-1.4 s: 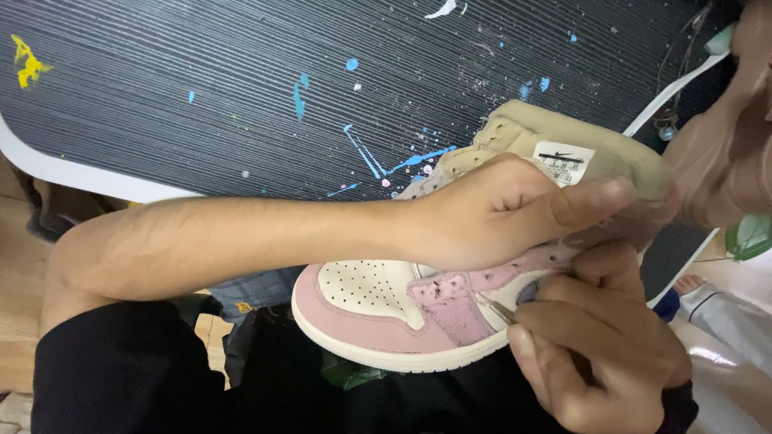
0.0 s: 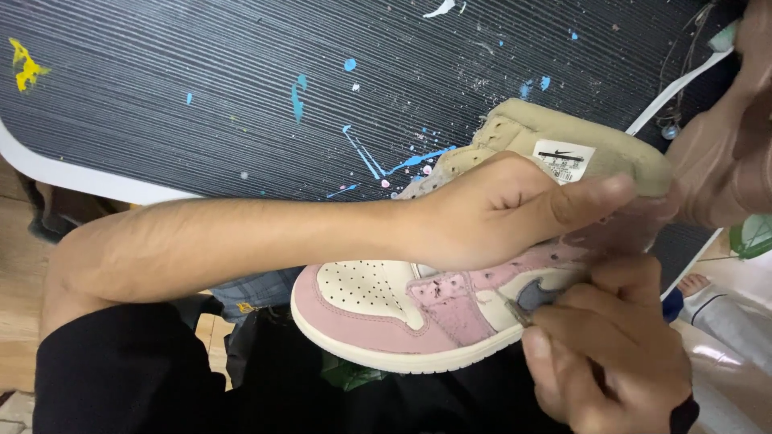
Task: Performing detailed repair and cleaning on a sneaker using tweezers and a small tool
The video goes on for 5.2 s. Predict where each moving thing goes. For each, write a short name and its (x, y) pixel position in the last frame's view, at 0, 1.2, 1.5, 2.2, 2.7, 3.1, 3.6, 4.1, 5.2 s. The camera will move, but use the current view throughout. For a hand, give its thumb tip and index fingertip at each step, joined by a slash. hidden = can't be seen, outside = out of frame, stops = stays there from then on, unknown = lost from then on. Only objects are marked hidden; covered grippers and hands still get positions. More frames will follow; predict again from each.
pink, cream and grey high-top sneaker: (507, 256) (509, 255) (507, 253) (511, 253) (538, 213) (541, 197) (554, 200) (558, 201) (543, 210)
small metal tweezers: (521, 315) (503, 319) (503, 318) (548, 339) (550, 318) (553, 300) (538, 289) (547, 291) (536, 297)
left hand: (612, 188)/(504, 235) (615, 189)/(502, 231) (610, 189)/(501, 234) (620, 261)/(578, 234) (607, 186)/(623, 103) (573, 156)/(601, 141) (538, 165)/(482, 234) (593, 209)/(509, 246) (567, 248)/(552, 265)
right hand: (542, 321)/(532, 323) (534, 314)/(522, 323) (535, 313)/(522, 322) (570, 359)/(565, 330) (555, 307)/(564, 291) (549, 298)/(572, 336) (541, 293)/(618, 344) (560, 300)/(607, 344) (548, 303)/(592, 341)

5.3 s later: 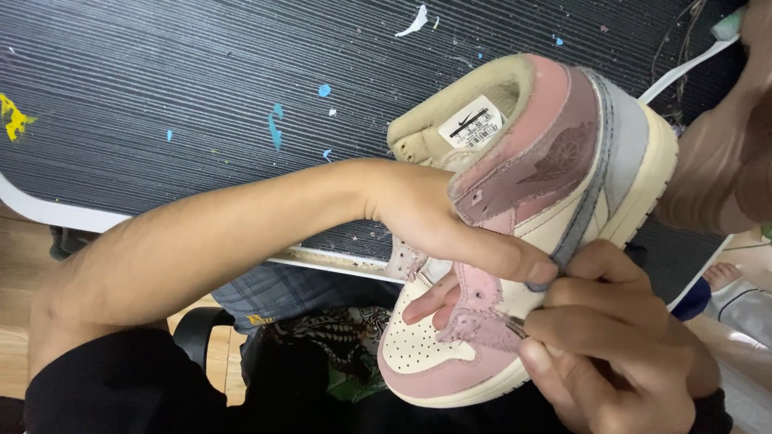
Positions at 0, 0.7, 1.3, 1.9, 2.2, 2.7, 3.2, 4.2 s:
left hand: (542, 272)/(520, 292) (542, 273)/(515, 294) (543, 272)/(512, 283) (544, 270)/(509, 280) (543, 271)/(507, 276) (544, 271)/(506, 278) (543, 272)/(509, 285) (542, 272)/(511, 294)
right hand: (526, 323)/(547, 354) (530, 327)/(573, 364) (529, 317)/(558, 359) (529, 327)/(566, 365) (524, 322)/(566, 364) (528, 315)/(542, 342) (526, 330)/(580, 373) (524, 320)/(583, 371)

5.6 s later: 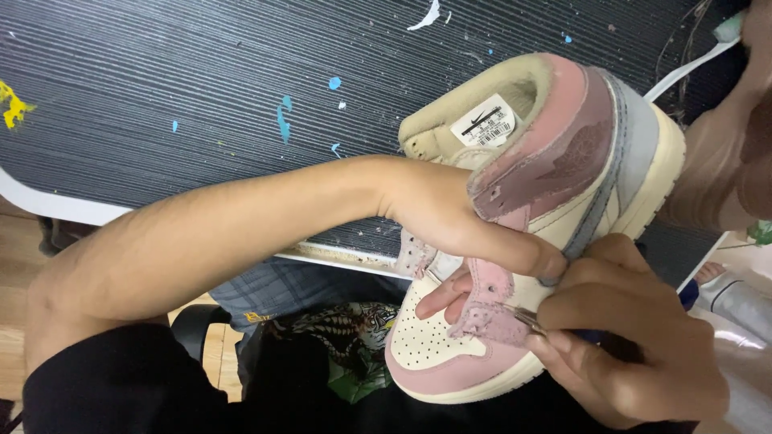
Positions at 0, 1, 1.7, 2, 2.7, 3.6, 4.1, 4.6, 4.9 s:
left hand: (558, 271)/(508, 302) (558, 265)/(522, 274) (552, 270)/(495, 300) (554, 271)/(506, 300) (549, 269)/(518, 292) (555, 271)/(514, 300) (556, 268)/(518, 295) (557, 273)/(499, 309) (555, 270)/(499, 303)

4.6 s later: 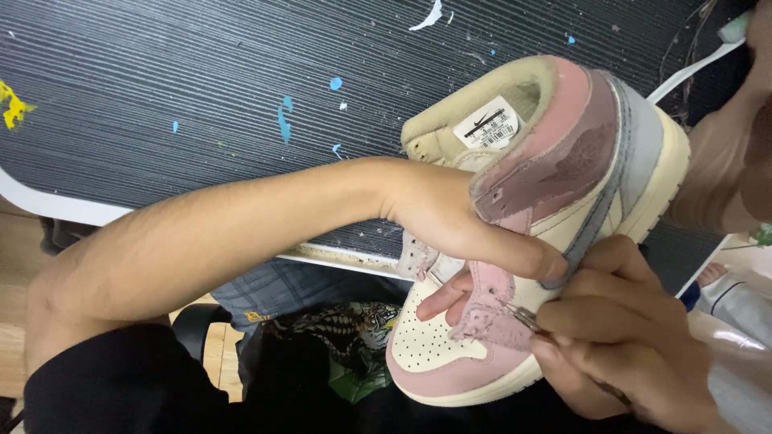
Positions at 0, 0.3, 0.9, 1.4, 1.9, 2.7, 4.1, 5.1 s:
left hand: (558, 277)/(500, 312) (556, 275)/(500, 306) (557, 275)/(497, 304) (557, 277)/(505, 303) (558, 273)/(513, 292) (556, 276)/(510, 304) (556, 269)/(520, 279) (556, 273)/(524, 297)
right hand: (536, 334)/(578, 358) (541, 341)/(577, 360) (538, 342)/(575, 359) (540, 332)/(555, 340) (535, 338)/(607, 367) (546, 337)/(618, 373) (552, 347)/(585, 364) (544, 344)/(586, 356)

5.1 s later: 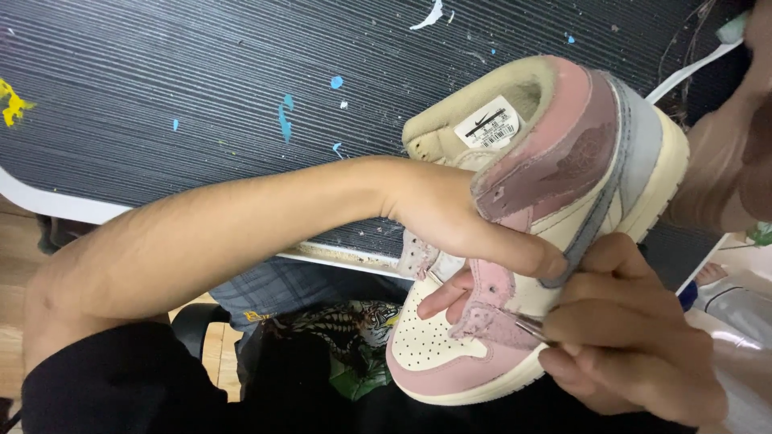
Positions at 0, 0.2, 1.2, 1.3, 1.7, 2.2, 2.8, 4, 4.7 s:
left hand: (559, 271)/(525, 295) (559, 273)/(507, 305) (559, 274)/(519, 302) (558, 273)/(518, 293) (557, 274)/(512, 305) (555, 274)/(509, 305) (555, 267)/(513, 274) (556, 273)/(508, 299) (552, 270)/(503, 285)
right hand: (545, 343)/(588, 355) (543, 339)/(590, 352) (543, 335)/(586, 353) (536, 333)/(584, 358) (532, 342)/(586, 354) (530, 339)/(581, 350) (524, 338)/(581, 359) stops

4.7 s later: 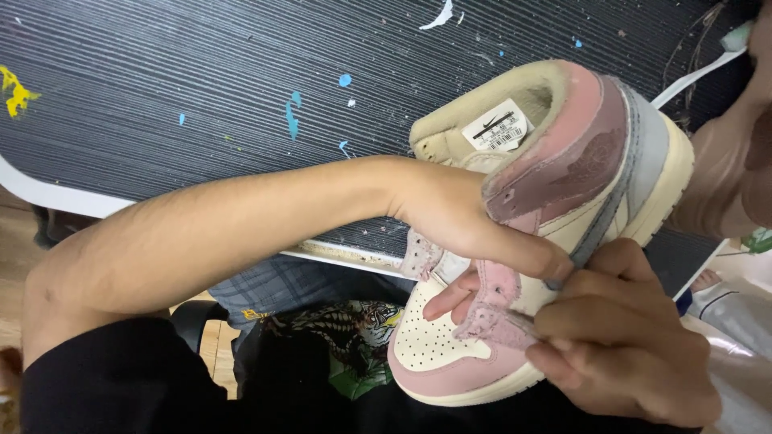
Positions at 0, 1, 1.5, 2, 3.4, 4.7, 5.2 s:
left hand: (560, 273)/(510, 287) (563, 270)/(517, 283) (565, 271)/(523, 286) (565, 270)/(524, 294) (565, 274)/(507, 292) (563, 274)/(504, 302) (563, 272)/(507, 314)
right hand: (528, 342)/(586, 361) (535, 344)/(600, 364) (536, 341)/(592, 362) (537, 347)/(599, 367) (537, 337)/(596, 361) (533, 331)/(595, 368) (535, 332)/(564, 339)

